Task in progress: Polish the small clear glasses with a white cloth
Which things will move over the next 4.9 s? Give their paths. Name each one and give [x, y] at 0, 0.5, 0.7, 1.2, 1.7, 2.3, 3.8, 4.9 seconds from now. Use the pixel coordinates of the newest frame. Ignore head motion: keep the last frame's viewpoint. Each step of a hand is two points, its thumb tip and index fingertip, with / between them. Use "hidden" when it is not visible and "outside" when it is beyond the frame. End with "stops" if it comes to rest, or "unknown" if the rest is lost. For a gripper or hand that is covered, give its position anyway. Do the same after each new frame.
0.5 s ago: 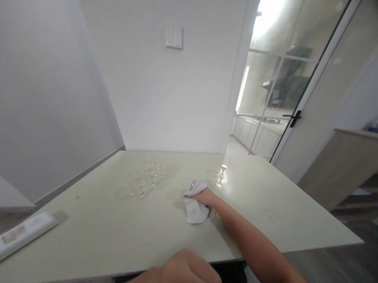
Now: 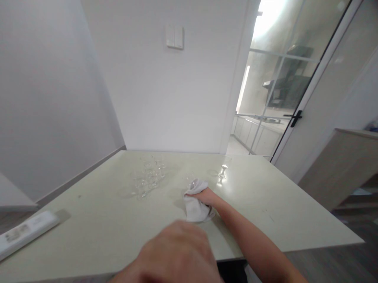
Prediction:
white cloth: [196, 203] [198, 200] [197, 201] [198, 201] [205, 183] [210, 179] [239, 175] [240, 175]
small clear stemmed glass: [193, 184] [194, 181] [194, 181] [196, 179] [181, 170] [195, 180] [225, 174] [222, 180]
left hand: [185, 257]/[192, 222] [192, 173]/[186, 167] [193, 177]/[189, 168] [197, 182]/[193, 172] [183, 170]/[179, 162] [202, 186]/[196, 171] [207, 204]/[206, 192] [207, 204]/[206, 192]
right hand: [186, 196]/[187, 193] [188, 191]/[188, 187] [188, 192]/[188, 185] [189, 190]/[187, 182] [207, 171]/[208, 168] [200, 177]/[201, 172] [229, 164]/[233, 168] [231, 161]/[235, 167]

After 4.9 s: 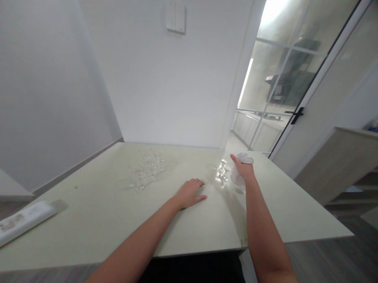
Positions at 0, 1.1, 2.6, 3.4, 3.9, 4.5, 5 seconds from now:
white cloth: [240, 171] [197, 174] [199, 185] [199, 186] [198, 187] [195, 195] [195, 192]
small clear stemmed glass: [139, 180] [139, 180] [139, 180] [172, 180] [186, 181] stops
left hand: [206, 198]/[205, 186] [192, 171]/[192, 172] [144, 159]/[115, 153] [182, 185]/[176, 170] [187, 187]/[187, 177] [177, 179]/[178, 180] [181, 181]/[180, 177]
right hand: [231, 156]/[235, 162] [195, 173]/[190, 169] [201, 172]/[197, 173] unknown

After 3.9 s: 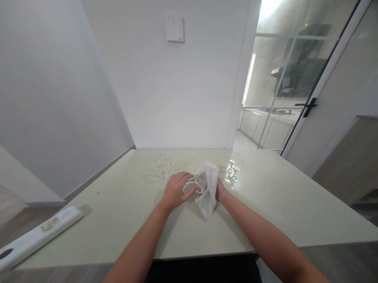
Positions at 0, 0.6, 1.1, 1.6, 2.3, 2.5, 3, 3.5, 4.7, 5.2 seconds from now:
white cloth: [207, 189] [205, 196] [205, 193] [202, 191] [203, 194] [202, 192] [208, 196] [208, 198] [210, 199] [210, 185]
small clear stemmed glass: [195, 183] [194, 186] [193, 183] [193, 182] [194, 184] [193, 183] [199, 185] [199, 185] [201, 181] [201, 178]
left hand: [196, 189]/[195, 179] [186, 181]/[187, 182] [190, 183]/[189, 179] [186, 175]/[188, 177] [186, 176]/[186, 183] [185, 176]/[185, 182] [186, 174]/[187, 182] [186, 176]/[188, 182] [182, 176]/[187, 181] [197, 183]/[192, 182]
right hand: [206, 173]/[200, 179] [200, 180]/[198, 178] [202, 174]/[200, 176] [200, 179]/[202, 173] [198, 185]/[195, 179] [202, 179]/[196, 175] [201, 188]/[201, 185] [200, 190]/[202, 189] [203, 183]/[201, 183] [217, 167]/[205, 172]

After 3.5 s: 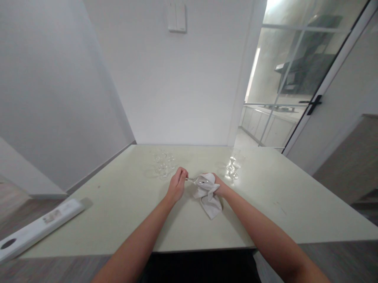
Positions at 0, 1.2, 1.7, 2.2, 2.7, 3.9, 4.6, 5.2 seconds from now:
white cloth: [209, 194] [210, 195] [211, 181] [210, 180] [206, 178] [198, 191] [197, 197] [199, 191]
small clear stemmed glass: [199, 181] [201, 178] [202, 174] [202, 176] [196, 178] [189, 174] [191, 178] [192, 174]
left hand: [186, 172]/[188, 178] [182, 172]/[187, 177] [197, 180]/[192, 178] [202, 188]/[199, 182] [193, 176]/[192, 180] [192, 179]/[192, 168] [197, 188]/[194, 175] [195, 181]/[193, 171]
right hand: [200, 187]/[203, 185] [203, 179]/[201, 179] [218, 164]/[205, 169] [211, 167]/[201, 169] [201, 178]/[203, 172] [196, 192]/[192, 189] [198, 196]/[194, 196] [199, 190]/[193, 189]

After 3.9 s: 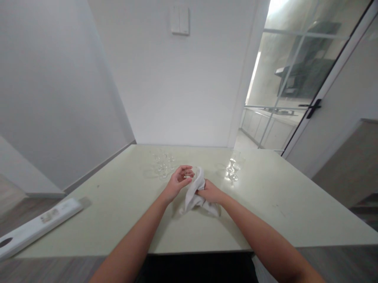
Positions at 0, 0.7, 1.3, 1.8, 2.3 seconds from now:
white cloth: [197, 193] [196, 198] [198, 192] [197, 196] [203, 185]
small clear stemmed glass: [189, 175] [191, 179] [192, 175] [190, 176] [182, 169]
left hand: [192, 180]/[192, 169] [197, 189]/[194, 176] [195, 182]/[192, 172] [196, 183]/[192, 171] [184, 171]/[179, 160]
right hand: [195, 193]/[191, 190] [197, 197]/[193, 197] [199, 192]/[192, 190] [197, 194]/[190, 193] [206, 172]/[201, 172]

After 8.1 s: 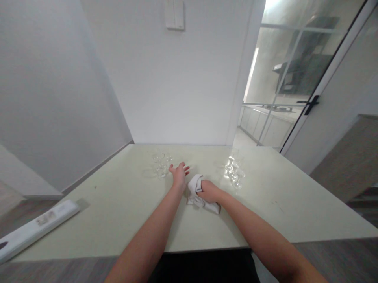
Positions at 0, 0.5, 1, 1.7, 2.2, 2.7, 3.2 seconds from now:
white cloth: [198, 194] [197, 193] [204, 176] [208, 179] [206, 181] stops
small clear stemmed glass: [169, 162] [172, 162] [188, 162] [204, 167] [200, 171] stops
left hand: [184, 163]/[173, 163] [182, 160]/[172, 158] [196, 165]/[186, 156] [199, 170]/[201, 162] [193, 165]/[197, 167] [190, 165]/[195, 171] [191, 165]/[195, 171]
right hand: [197, 193]/[195, 193] [197, 190]/[193, 189] [214, 163]/[203, 166] [213, 165]/[214, 164] [214, 164]/[208, 168] [203, 175]/[205, 167] [212, 166]/[208, 167]

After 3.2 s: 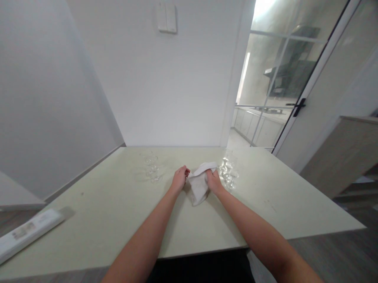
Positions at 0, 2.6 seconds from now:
white cloth: [200, 182] [203, 191]
right hand: [206, 168]/[203, 169] [198, 181]/[197, 177]

